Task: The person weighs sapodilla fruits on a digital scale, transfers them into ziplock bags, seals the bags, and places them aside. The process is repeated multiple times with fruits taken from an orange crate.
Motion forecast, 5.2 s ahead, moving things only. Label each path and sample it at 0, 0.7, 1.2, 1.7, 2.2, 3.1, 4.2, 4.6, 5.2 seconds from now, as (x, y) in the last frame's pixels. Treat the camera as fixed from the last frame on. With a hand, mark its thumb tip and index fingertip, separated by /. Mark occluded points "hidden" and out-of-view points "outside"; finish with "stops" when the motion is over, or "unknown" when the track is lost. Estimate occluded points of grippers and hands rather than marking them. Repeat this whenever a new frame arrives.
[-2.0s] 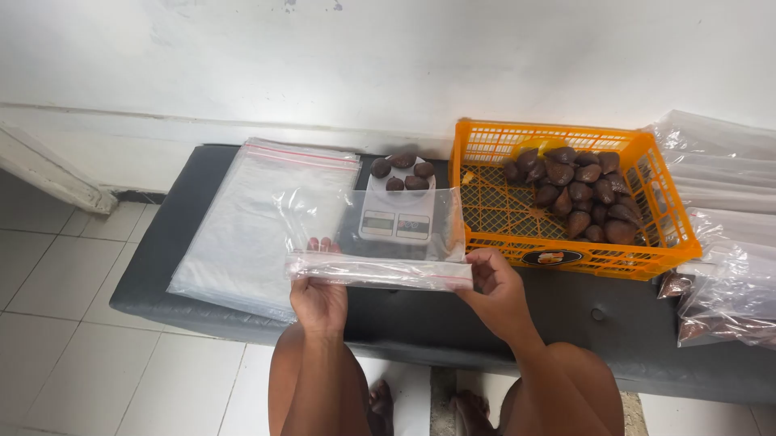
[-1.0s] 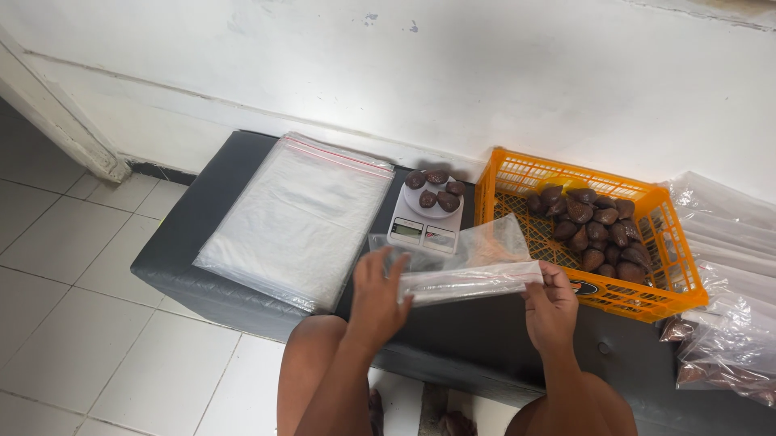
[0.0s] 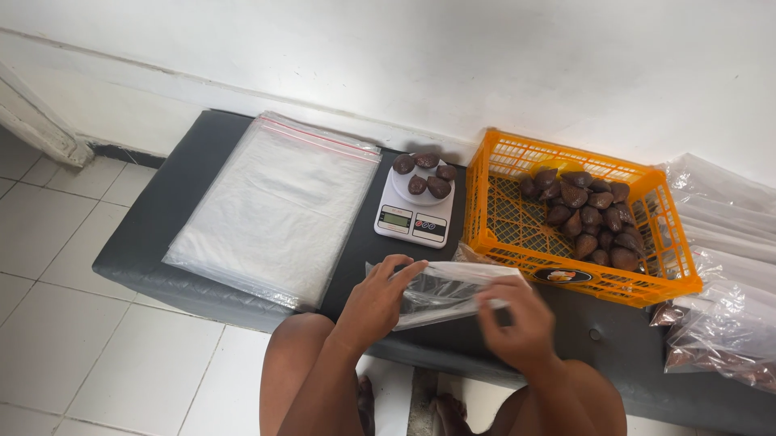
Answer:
clear ziplock bag: (443, 292) (432, 287) (430, 295) (430, 295) (434, 295) (425, 289) stops
brown sapodilla fruit: (439, 187) (439, 187) (439, 187) (437, 182) (427, 209) (399, 288) stops
brown sapodilla fruit: (417, 185) (417, 185) (417, 185) (417, 185) (417, 185) (417, 182) (434, 279) (421, 283) (420, 282)
left hand: (393, 293)/(423, 263) (423, 307)/(405, 299) (386, 252)/(391, 237) (367, 244)/(362, 233) (390, 280)/(374, 251) (366, 221)/(362, 223) (377, 245)/(374, 244) (386, 252)/(383, 249) (355, 211)/(359, 233)
right hand: (482, 297)/(480, 298) (416, 328)/(436, 258) (444, 273)/(445, 233) (437, 190)/(449, 178) (425, 224)/(439, 206) (412, 193)/(429, 176) (439, 294)/(433, 268) (431, 303)/(426, 287) (409, 186)/(412, 156)

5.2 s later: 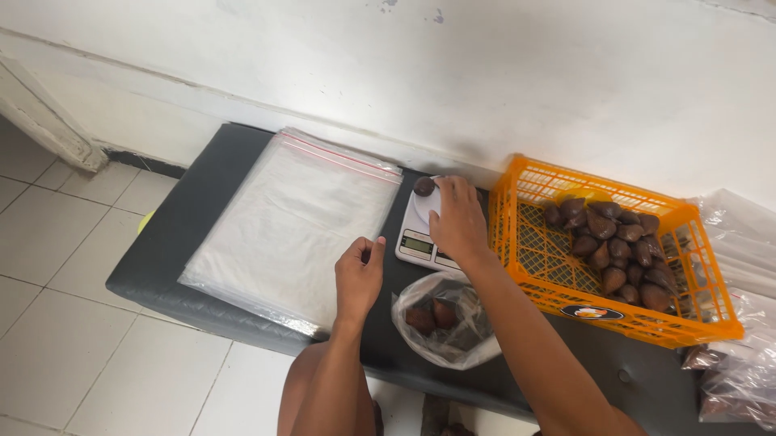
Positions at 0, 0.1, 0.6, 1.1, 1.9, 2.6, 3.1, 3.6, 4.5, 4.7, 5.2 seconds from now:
brown sapodilla fruit: (423, 187) (418, 184) (409, 199) (427, 263) (443, 289) stops
brown sapodilla fruit: (468, 196) (468, 196) (468, 196) (468, 196) (468, 196) (467, 193) (459, 194) (470, 314) (470, 323) stops
brown sapodilla fruit: (446, 181) (446, 181) (446, 181) (446, 181) (446, 181) (446, 181) (446, 181) (446, 181) (438, 180) (438, 182) (461, 251)
left hand: (378, 239)/(380, 262) (377, 241)/(379, 242) (378, 241)/(377, 232) (412, 261)/(416, 256) (412, 283)/(410, 276) (404, 268)/(403, 259) (400, 263)/(399, 255) (403, 279)/(402, 270) (406, 263)/(403, 254) (406, 263)/(407, 252) (397, 270)/(397, 260)
right hand: (433, 213)/(437, 183) (423, 201)/(420, 169) (418, 197)/(409, 183) (428, 268)/(422, 245) (458, 321)/(449, 301) (455, 216)/(465, 189) (455, 202)/(466, 189) (469, 316)/(479, 299) (445, 190)/(445, 168) (444, 188)/(444, 175) (480, 257)/(469, 240)

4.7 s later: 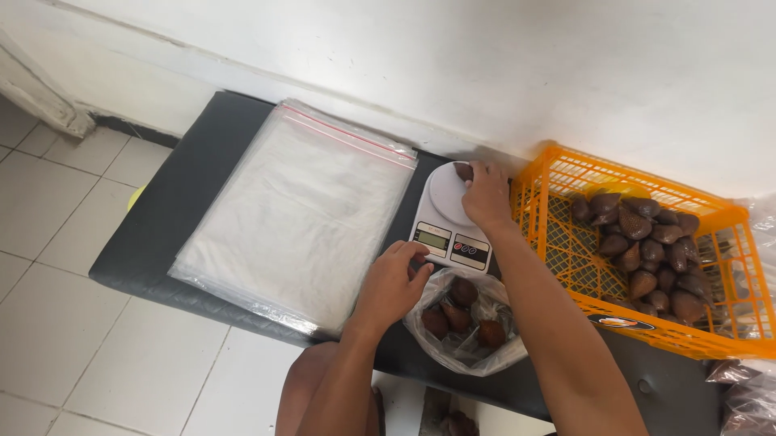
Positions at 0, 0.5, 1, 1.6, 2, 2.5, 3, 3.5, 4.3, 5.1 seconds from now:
clear ziplock bag: (467, 322) (467, 322) (466, 325) (470, 322) (470, 330) (483, 327) (489, 332) (512, 331) (511, 356) (514, 357)
brown sapodilla fruit: (456, 316) (456, 316) (456, 316) (461, 313) (469, 325) hidden hidden hidden hidden hidden
brown sapodilla fruit: (462, 292) (462, 292) (462, 292) (468, 294) (478, 303) hidden hidden hidden hidden hidden
brown sapodilla fruit: (464, 172) (493, 259) (474, 358) (475, 344) (483, 357) hidden hidden hidden hidden hidden
left hand: (428, 268)/(429, 255) (419, 275)/(419, 264) (431, 311)/(406, 288) (436, 308)/(428, 307) (452, 334)/(437, 318) (404, 313)/(408, 304) (415, 315)/(419, 294) (428, 322)/(440, 297) (440, 329)/(442, 320) (438, 330)/(435, 344)
right hand: (471, 179)/(471, 164) (514, 267)/(501, 245) (502, 361)/(505, 332) (541, 312)/(521, 321) (536, 318)/(530, 315) (588, 347)/(592, 348) (596, 355)/(587, 339) (631, 367)/(630, 363) (624, 384)/(628, 368) (635, 370)/(630, 353)

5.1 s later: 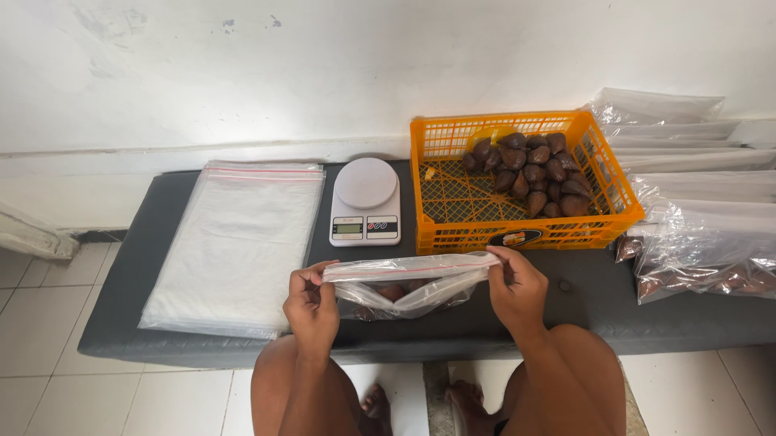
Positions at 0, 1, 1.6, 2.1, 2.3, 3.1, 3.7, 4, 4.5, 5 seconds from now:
clear ziplock bag: (406, 286) (421, 292) (411, 282) (412, 265) (415, 267) (422, 276) (423, 280) (426, 285) (427, 277) (427, 285)
left hand: (325, 280)/(320, 289) (343, 300)/(344, 273) (327, 282)/(332, 267) (340, 279)/(337, 275) (349, 282)/(341, 284) (341, 287)/(344, 279) (338, 290)/(337, 283) (340, 296)/(347, 286) (333, 286)/(339, 280) (345, 306)/(354, 289)
right hand: (498, 261)/(489, 249) (500, 272)/(484, 266) (499, 274)/(487, 268) (489, 272)/(494, 251) (492, 269)/(498, 253) (505, 268)/(501, 250) (522, 262)/(508, 252) (517, 266)/(510, 257) (521, 271)/(514, 256) (518, 272)/(503, 253)

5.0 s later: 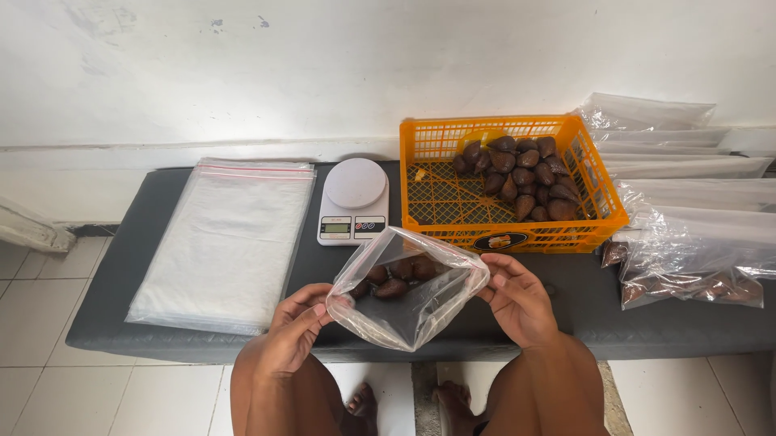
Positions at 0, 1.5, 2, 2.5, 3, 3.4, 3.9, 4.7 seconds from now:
clear ziplock bag: (407, 287) (410, 286) (408, 282) (398, 280) (401, 284) (415, 289) (402, 290) (382, 283)
left hand: (325, 306)/(335, 289) (335, 299)/(337, 294) (332, 305)/(332, 293) (324, 297)/(327, 282) (339, 294)/(344, 284) (349, 303)/(352, 291) (334, 299)/(348, 288) (325, 289)/(321, 280)
right hand: (497, 277)/(484, 257) (493, 271)/(499, 259) (488, 273)/(495, 290) (476, 277)/(471, 270) (453, 293)/(461, 281) (498, 276)/(483, 265) (484, 288)/(474, 276) (452, 306)/(436, 295)

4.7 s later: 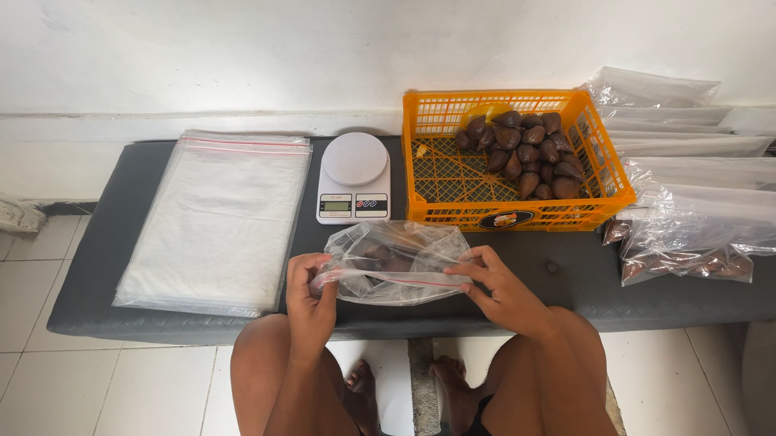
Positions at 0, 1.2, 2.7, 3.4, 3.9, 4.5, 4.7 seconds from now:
clear ziplock bag: (393, 263) (405, 270) (397, 269) (405, 273) (407, 271) (398, 227) (391, 227)
left hand: (334, 269)/(330, 261) (334, 271)/(326, 261) (460, 304)/(461, 304) (445, 331)/(453, 281) (329, 301)/(333, 290) (322, 230)/(317, 207) (331, 226)/(327, 208)
right hand: (464, 285)/(448, 274) (488, 266)/(480, 258) (478, 267)/(476, 262) (463, 313)/(476, 309) (496, 273)/(503, 284) (490, 204)/(496, 188) (466, 216)/(473, 190)

